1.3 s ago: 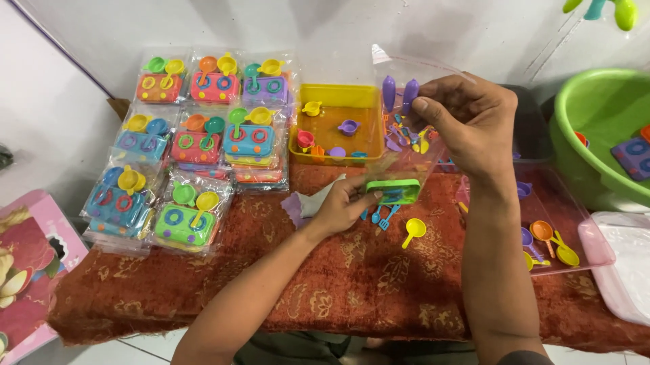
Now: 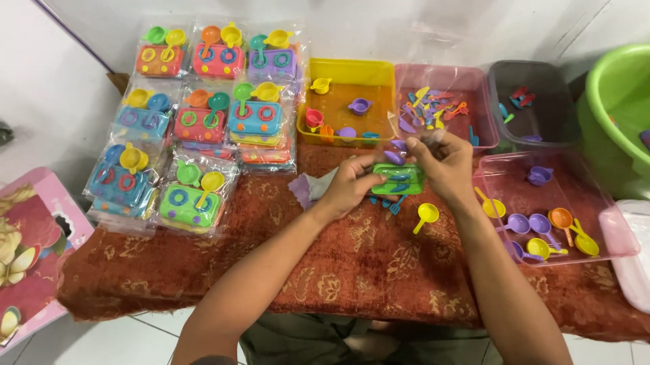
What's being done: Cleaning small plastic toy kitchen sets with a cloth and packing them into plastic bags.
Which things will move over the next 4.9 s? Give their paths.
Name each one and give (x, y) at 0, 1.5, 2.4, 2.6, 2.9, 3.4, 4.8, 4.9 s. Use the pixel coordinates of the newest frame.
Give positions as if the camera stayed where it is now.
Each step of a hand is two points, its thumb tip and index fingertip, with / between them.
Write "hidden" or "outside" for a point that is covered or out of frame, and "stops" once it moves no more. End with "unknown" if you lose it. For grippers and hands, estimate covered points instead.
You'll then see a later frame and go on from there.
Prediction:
clear plastic bag: (416, 122) (389, 119) (365, 129) (371, 116) (378, 120) (372, 125) (409, 98) (413, 97)
green toy stove: (396, 180) (385, 182) (369, 179) (383, 163) (382, 155) (377, 143) (389, 135) (394, 133)
pair of purple toy eggplants: (396, 152) (381, 182) (366, 183) (380, 167) (377, 159) (373, 147) hidden hidden
blue toy utensil set: (387, 204) (387, 204) (385, 203) (388, 203) (388, 200) (383, 201) (477, 31) (482, 32)
left hand: (393, 178)/(398, 164) (387, 164)/(385, 145) (358, 128)/(354, 96) (364, 107)/(369, 78) (367, 95)/(378, 80) (357, 88)/(369, 87) (419, 95)/(435, 77) (423, 101)/(438, 77)
right hand: (407, 142)/(411, 147) (400, 155)/(400, 149) (400, 194)/(396, 182) (402, 194)/(404, 186) (405, 196)/(400, 187) (404, 192)/(395, 182) (497, 38)/(527, 15) (501, 40)/(528, 19)

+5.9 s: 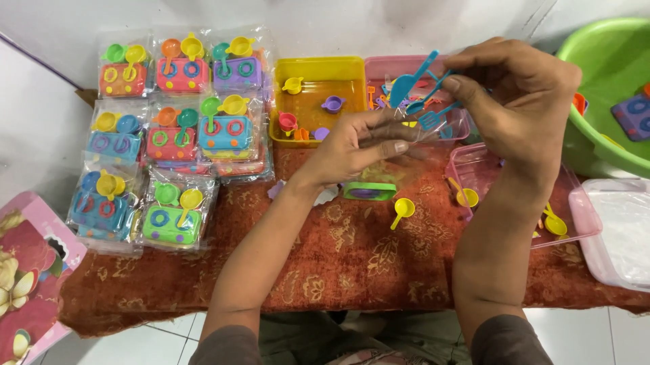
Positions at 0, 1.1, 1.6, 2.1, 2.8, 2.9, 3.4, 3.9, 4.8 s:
clear plastic bag: (394, 147) (393, 165) (388, 154) (389, 149) (381, 141) (386, 140) (356, 147) (340, 158) (357, 157)
green toy stove: (370, 191) (371, 204) (371, 198) (368, 205) (367, 199) (374, 196) (361, 199) (351, 215) (359, 204)
pair of purple toy eggplants: (366, 194) (367, 207) (365, 202) (363, 208) (362, 202) (367, 201) (355, 203) (346, 217) (354, 207)
blue toy utensil set: (424, 93) (413, 116) (399, 103) (402, 114) (388, 121) (390, 122) (351, 136) (348, 156) (356, 172)
left hand: (399, 152)/(412, 123) (407, 153)/(419, 119) (395, 137)/(404, 104) (398, 142)/(409, 115) (385, 126)/(383, 87) (390, 135)/(383, 79) (357, 192)/(365, 168) (352, 194)/(362, 179) (352, 199)/(360, 188)
right hand: (445, 87)/(455, 64) (439, 109)/(447, 80) (431, 107)/(450, 87) (436, 98)/(444, 81) (406, 103)/(412, 83) (410, 100)/(417, 87) (364, 118)/(369, 99) (355, 130)/(362, 103) (371, 167)/(372, 150)

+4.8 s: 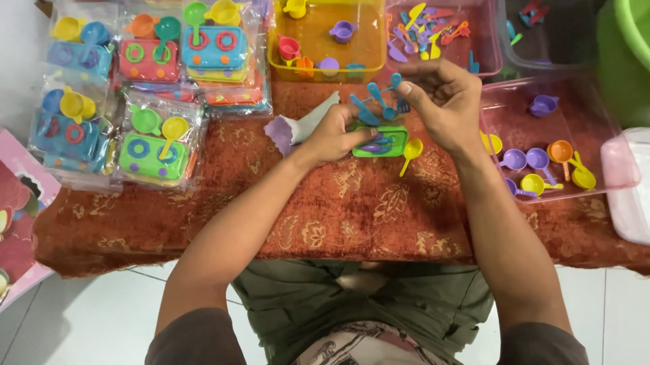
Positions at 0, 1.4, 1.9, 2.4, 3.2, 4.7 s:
clear plastic bag: (384, 81) (359, 73) (362, 71) (361, 71) (359, 67) (351, 72)
green toy stove: (380, 142) (373, 117) (379, 123) (379, 118) (379, 108) (371, 121)
pair of purple toy eggplants: (374, 146) (367, 120) (371, 127) (371, 121) (369, 114) (366, 125)
blue toy utensil set: (380, 101) (367, 84) (374, 86) (368, 80) (364, 74) (359, 100)
left hand: (372, 136)/(382, 123) (357, 94)/(376, 85) (367, 106)/(382, 114) (355, 89)/(358, 73) (348, 85)/(344, 64) (354, 84)/(357, 79)
right hand: (401, 92)/(404, 70) (385, 114)/(397, 60) (378, 115)/(391, 76) (384, 109)/(393, 72) (382, 113)/(389, 75) (381, 113)/(378, 102)

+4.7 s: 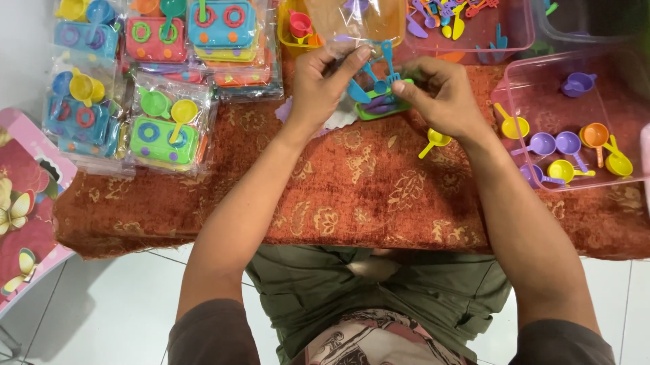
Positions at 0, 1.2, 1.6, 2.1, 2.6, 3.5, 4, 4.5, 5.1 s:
clear plastic bag: (364, 46) (410, 53) (411, 53) (413, 51) (431, 48) (356, 43) outside outside outside
green toy stove: (385, 100) (398, 110) (396, 108) (395, 104) (407, 95) (373, 103) (367, 79) (388, 13) (405, 54)
pair of purple toy eggplants: (380, 104) (391, 114) (388, 111) (389, 107) hidden hidden hidden hidden hidden
blue toy utensil set: (372, 77) (394, 85) (397, 106) (396, 104) (387, 95) (371, 79) (363, 60) (380, 51) (405, 39)
yellow toy frying pan: (437, 138) (437, 138) (437, 138) (437, 138) (438, 136) (440, 133) (459, 130) (522, 2) outside
left hand: (366, 59)/(369, 53) (390, 110)/(393, 58) (384, 97)/(393, 72) (386, 91)/(390, 74) (409, 126)/(397, 49) (330, 39)/outside outside outside outside
right hand: (397, 90)/(394, 78) (419, 64)/(427, 49) (419, 63)/(425, 53) (423, 60)/(425, 48) (395, 89)/(402, 48) (445, 115)/(446, 108) (463, 126)/(464, 111) outside outside

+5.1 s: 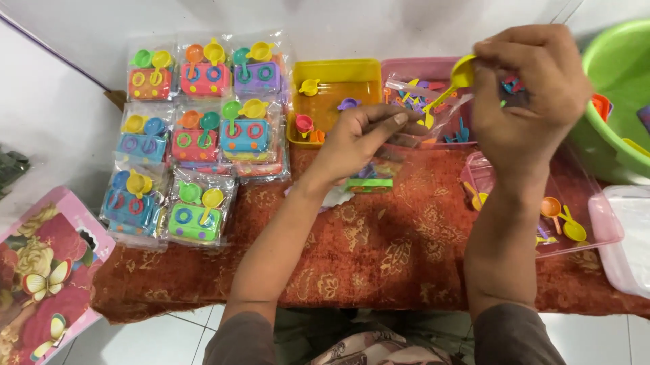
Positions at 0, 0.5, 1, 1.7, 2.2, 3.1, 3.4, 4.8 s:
clear plastic bag: (398, 137) (400, 134) (393, 134) (384, 115) (426, 92) (398, 97) (381, 93) (371, 93)
green toy stove: (369, 182) (371, 184) (368, 183) (376, 166) (396, 150) (390, 124) (386, 117) (377, 112)
blue toy utensil set: (368, 172) (369, 173) (364, 173) (373, 160) hidden hidden hidden hidden
yellow toy frying pan: (460, 76) (481, 57) (424, 91) (399, 111) (446, 86) (385, 103) (379, 95) (365, 87)
left hand: (403, 121)/(416, 116) (406, 123)/(419, 118) (401, 120)/(413, 113) (371, 93)/(381, 68) (395, 148)/(407, 112) (382, 124)/(390, 92) (379, 115)/(384, 83) (352, 99)/(377, 68)
right hand: (483, 59)/(483, 48) (503, 46)/(504, 32) (440, 79)/(437, 68) (404, 114)/(413, 97) (452, 85)/(478, 84) (426, 107)/(425, 56) (413, 111)/(408, 62) (405, 108)/(404, 62)

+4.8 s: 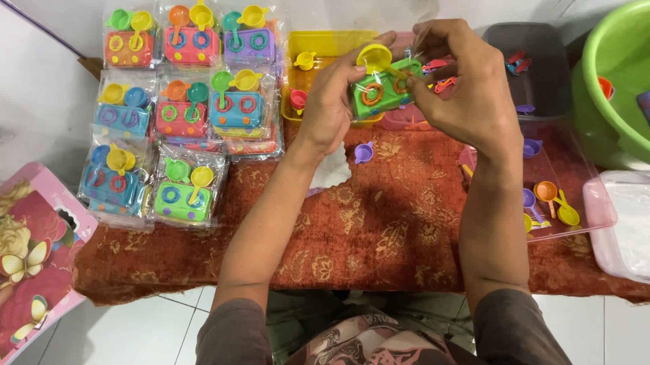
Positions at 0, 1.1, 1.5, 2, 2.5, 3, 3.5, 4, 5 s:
clear plastic bag: (381, 66) (397, 58) (391, 67) (350, 84) (356, 93) (340, 113) (387, 131) (396, 123) (373, 135)
green toy stove: (386, 88) (381, 99) (378, 104) (351, 100) (350, 131) (336, 176) (363, 183) (366, 181) (358, 182)
yellow toy frying pan: (376, 59) (392, 65) (398, 71) (363, 67) (363, 100) (346, 158) (376, 171) (380, 169) (368, 173)
purple toy pot: (364, 152) (364, 152) (364, 152) (364, 152) (358, 172) (394, 131) (439, 44) (456, 37) (377, 97)
left hand: (361, 72)/(388, 39) (374, 79)/(386, 63) (367, 75)/(378, 62) (319, 59)/(342, 55) (330, 85)/(351, 89) (320, 146)/(328, 120) (354, 161)/(368, 137) (356, 162)/(372, 141) (354, 158)/(367, 147)
right hand: (417, 84)/(421, 32) (412, 62)/(416, 45) (406, 59)/(426, 49) (371, 152)/(384, 150) (371, 164)/(370, 159) (423, 122)/(413, 110) (476, 51)/(476, 28) (483, 35)/(482, 21) (414, 92)/(407, 75)

